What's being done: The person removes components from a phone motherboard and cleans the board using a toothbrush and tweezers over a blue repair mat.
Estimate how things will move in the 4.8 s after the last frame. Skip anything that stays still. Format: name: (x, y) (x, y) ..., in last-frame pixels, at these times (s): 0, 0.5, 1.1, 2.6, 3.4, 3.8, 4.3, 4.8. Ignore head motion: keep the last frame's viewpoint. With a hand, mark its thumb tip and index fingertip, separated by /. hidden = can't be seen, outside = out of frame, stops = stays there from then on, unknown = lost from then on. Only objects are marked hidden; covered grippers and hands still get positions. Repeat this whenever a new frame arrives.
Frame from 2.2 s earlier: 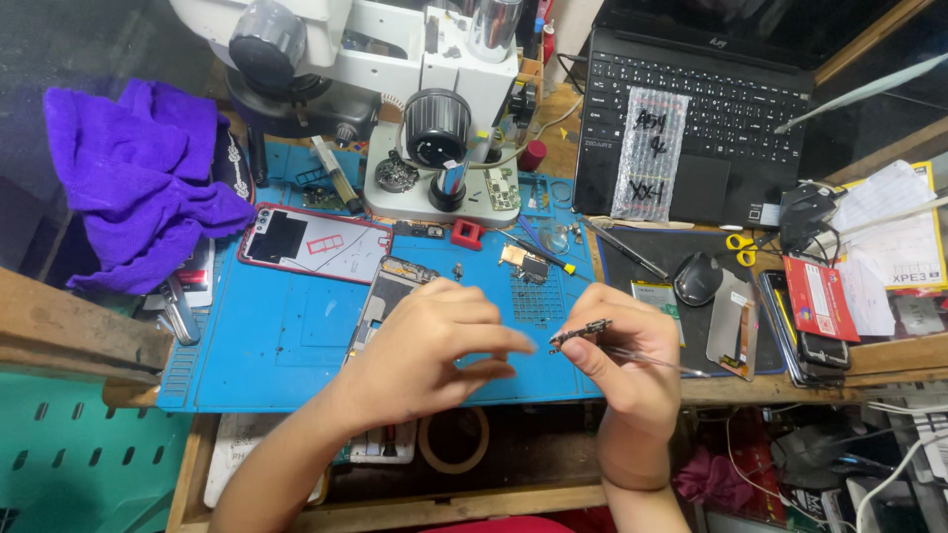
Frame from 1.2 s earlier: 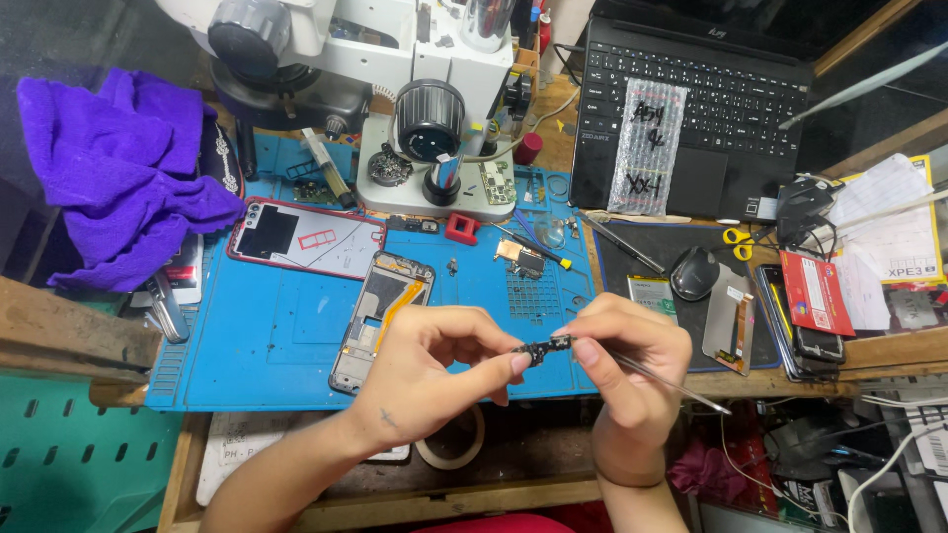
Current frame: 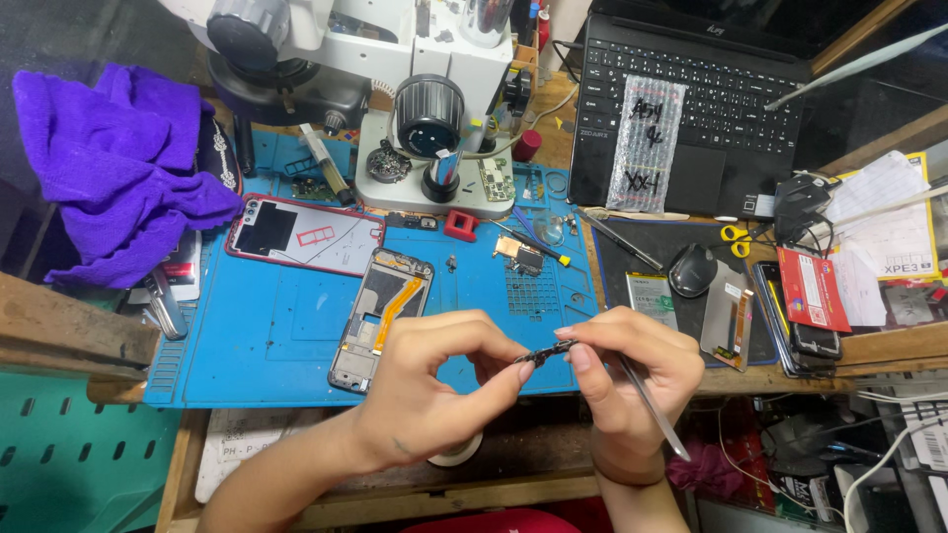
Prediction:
small black circuit board: (545, 354) (546, 361) (547, 358) (497, 345) (509, 356) (506, 350) stops
silver tweezers: (652, 406) (648, 416) (645, 414) (509, 307) stops
left hand: (521, 374)/(518, 362) (526, 377)/(518, 373) (527, 377)/(520, 370) (483, 344)/(485, 345) (491, 362)/(492, 344) (480, 379)/(484, 348) (467, 378)/(480, 362) (446, 348)/(462, 331)
right hand: (574, 343)/(569, 327) (571, 354)/(568, 339) (570, 350)/(567, 335) (551, 328)/(548, 306) (525, 354)/(515, 340) (518, 351)/(516, 335) stops

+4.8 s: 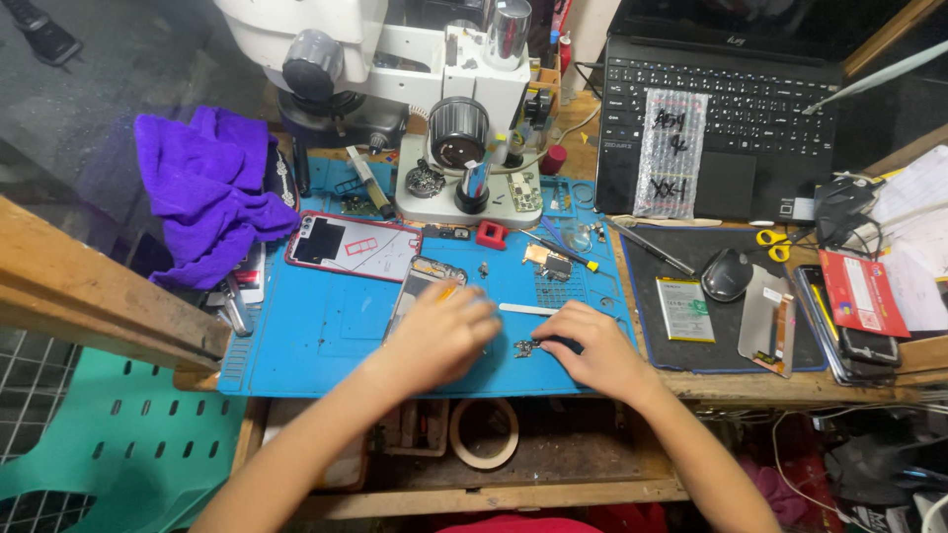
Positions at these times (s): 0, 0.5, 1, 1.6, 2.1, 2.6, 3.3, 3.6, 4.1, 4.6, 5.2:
small black circuit board: (529, 346) (526, 347) (524, 344) (525, 344) (524, 346) (526, 344) (525, 353) (537, 353) (669, 295) (667, 347) (561, 363)
purple cloth: (207, 190) (192, 177) (160, 158) (174, 159) (176, 120) (209, 139) (215, 136) (231, 145) (241, 149) stops
phone frame with orange flex cable: (421, 293) (421, 293) (421, 293) (421, 293) (421, 293) (421, 293) (421, 293) (421, 293) (426, 316) (425, 299) (404, 289)
left hand: (476, 344)/(491, 327) (292, 209)/(279, 178) (238, 146)/(229, 136) (264, 140)/(264, 147) (252, 101)/(250, 92) (296, 145)/(288, 129) (292, 174)/(295, 168) (327, 193)/(318, 179) (431, 309)/(409, 253) (443, 343)/(441, 273) (473, 348)/(482, 312)
right hand: (544, 347)/(538, 335) (544, 349)/(537, 338) (544, 348)/(539, 340) (544, 348)/(541, 339) (544, 350)/(539, 340) (535, 357)/(535, 336) (534, 357)/(531, 346) (544, 357)/(546, 347) (670, 306)/(677, 291) (670, 341)/(676, 324) (567, 365)/(568, 352)

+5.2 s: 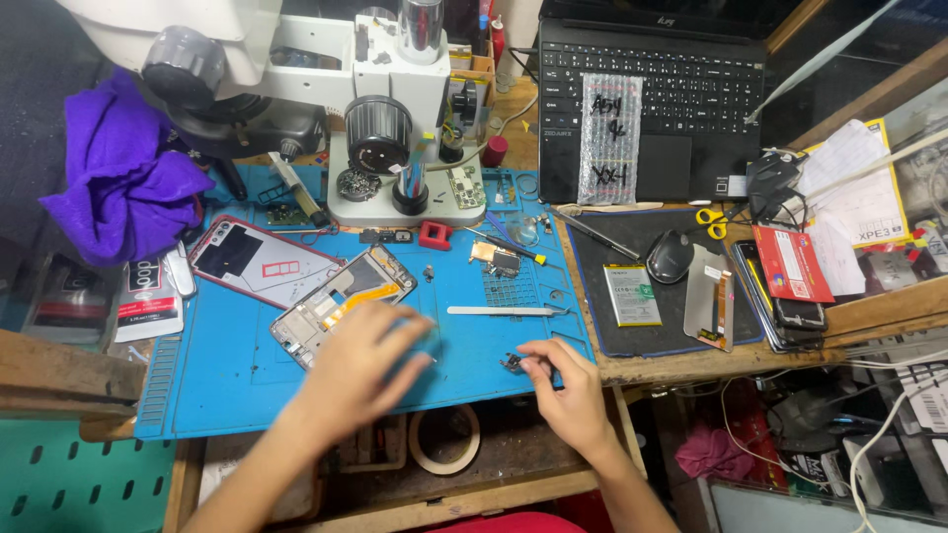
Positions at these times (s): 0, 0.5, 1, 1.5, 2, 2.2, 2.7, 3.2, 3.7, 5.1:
small black circuit board: (517, 361) (504, 363) (472, 355) stops
cream toothbrush: (607, 207) (607, 207) (607, 207) (601, 206) (601, 206) (601, 206) (598, 219) (611, 243) (546, 347) (544, 350)
left hand: (422, 361)/(426, 324) (487, 387)/(497, 366) (458, 367)/(464, 345) (450, 363)/(458, 341) (452, 364)/(458, 343) (453, 364)/(459, 343) (454, 369)/(459, 345) (455, 377)/(461, 354) (448, 384)/(457, 359) (451, 384)/(463, 355)
right hand: (524, 363)/(523, 349) (529, 350)/(527, 335) (622, 214)/(623, 206) (618, 215)/(618, 202) (604, 224)/(606, 214) (601, 221)/(596, 208) (593, 225)/(598, 214) (593, 230)/(590, 217) (528, 353)/(490, 328) (528, 357)/(494, 342)

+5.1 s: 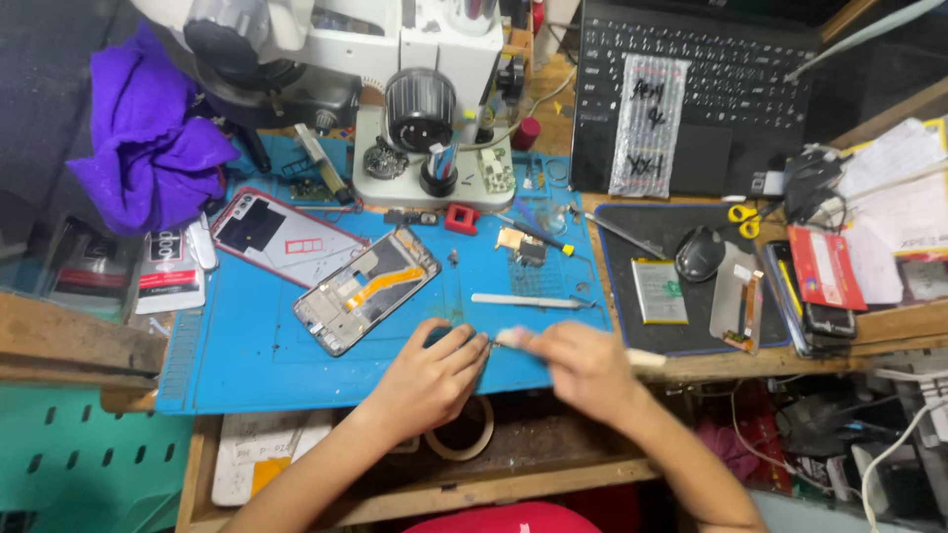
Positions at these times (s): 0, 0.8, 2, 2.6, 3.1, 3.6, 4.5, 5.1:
small black circuit board: (487, 343) (496, 341) (493, 336) (488, 352) (484, 353) (478, 344) (465, 357) (476, 339)
cream toothbrush: (575, 348) (589, 343) (524, 318) (524, 318) (524, 318) (524, 318) (519, 353) (554, 312)
black screwdriver with yellow cap: (538, 235) (538, 235) (538, 235) (605, 225) hidden hidden hidden hidden
left hand: (470, 373)/(484, 345) (471, 375)/(486, 344) (471, 377)/(482, 347) (474, 377)/(489, 356) (477, 370)/(482, 350) (467, 347)/(471, 331) stops
right hand: (551, 351)/(517, 334) (556, 340)/(520, 322) (533, 291)/(512, 275) (635, 235)/(635, 226) unknown

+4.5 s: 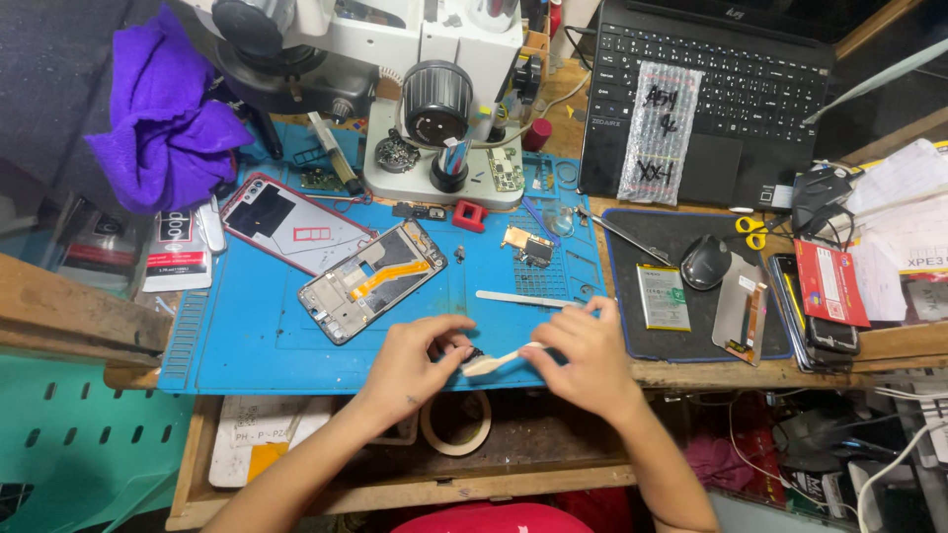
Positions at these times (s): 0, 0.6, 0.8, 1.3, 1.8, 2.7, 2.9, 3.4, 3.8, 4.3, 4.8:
small black circuit board: (470, 352) (481, 335) (479, 339) (476, 343) (478, 344) (485, 337) (485, 337) (485, 335) (480, 340) (479, 330) (485, 333)
cream toothbrush: (526, 351) (563, 312) (563, 310) (532, 307) (540, 304) (543, 295) (556, 295) (557, 344) (563, 346) (547, 363) (569, 349)
left hand: (467, 349)/(473, 323) (468, 346)/(473, 328) (473, 354)/(469, 329) (472, 359)/(464, 353) (469, 361)/(468, 345) (472, 361)/(466, 357) (473, 361)/(465, 358) (474, 361)/(468, 355) (477, 368)/(466, 357) (500, 394)/(474, 358) (497, 387)/(474, 349)
right hand: (533, 347)/(548, 343) (533, 325)/(569, 317) (532, 327)/(579, 313) (506, 323)/(553, 301) (515, 324)/(556, 303) (527, 306)/(528, 291) (546, 305)/(532, 294) (576, 350)/(536, 325) (571, 364)/(535, 332) (560, 374)/(524, 339) (579, 360)/(558, 324)

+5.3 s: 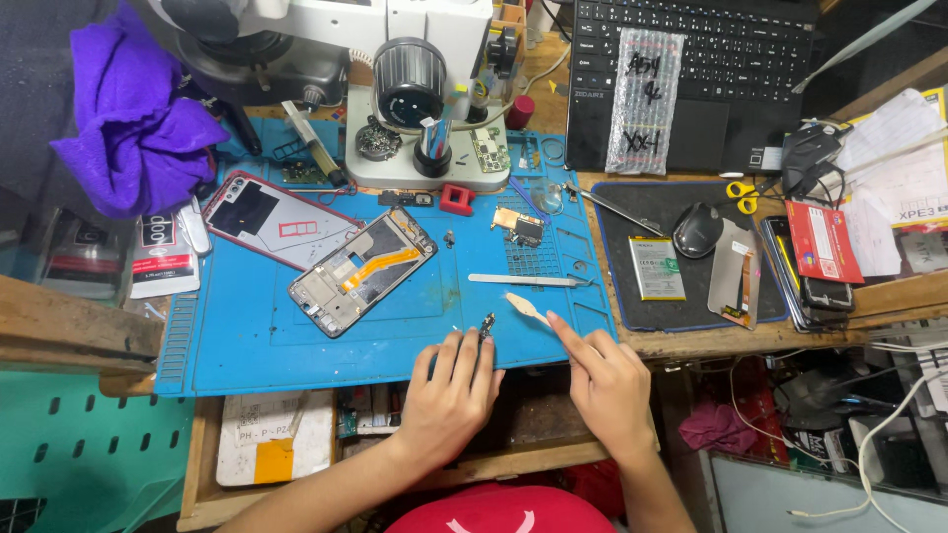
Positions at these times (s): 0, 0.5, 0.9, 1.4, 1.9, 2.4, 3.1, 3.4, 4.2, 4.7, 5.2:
small black circuit board: (486, 327) (480, 337) (483, 330) (486, 329) (485, 330) (487, 331) (497, 330) (509, 328) (484, 330) (482, 337) (480, 340)
cream toothbrush: (563, 330) (543, 352) (538, 367) (533, 367) (533, 369) (533, 371) (559, 349) (584, 331) (563, 347) (549, 363) (534, 352)
left hand: (495, 373)/(481, 342) (492, 375)/(481, 343) (493, 377)/(481, 349) (495, 380)/(478, 355) (494, 377)/(477, 355) (496, 376)/(477, 356) (494, 377)/(480, 357) (497, 356)/(498, 318) (461, 331)/(473, 307) (481, 387)/(489, 350) (480, 384)/(489, 352)
right hand: (571, 352)/(549, 318) (556, 371)/(524, 336) (557, 373)/(522, 338) (550, 375)/(518, 340) (554, 376)/(521, 340) (551, 378)/(521, 342) (570, 365)/(554, 334) (591, 345)/(590, 315) (572, 352)/(563, 325) (556, 371)/(533, 343) (544, 364)/(522, 334)

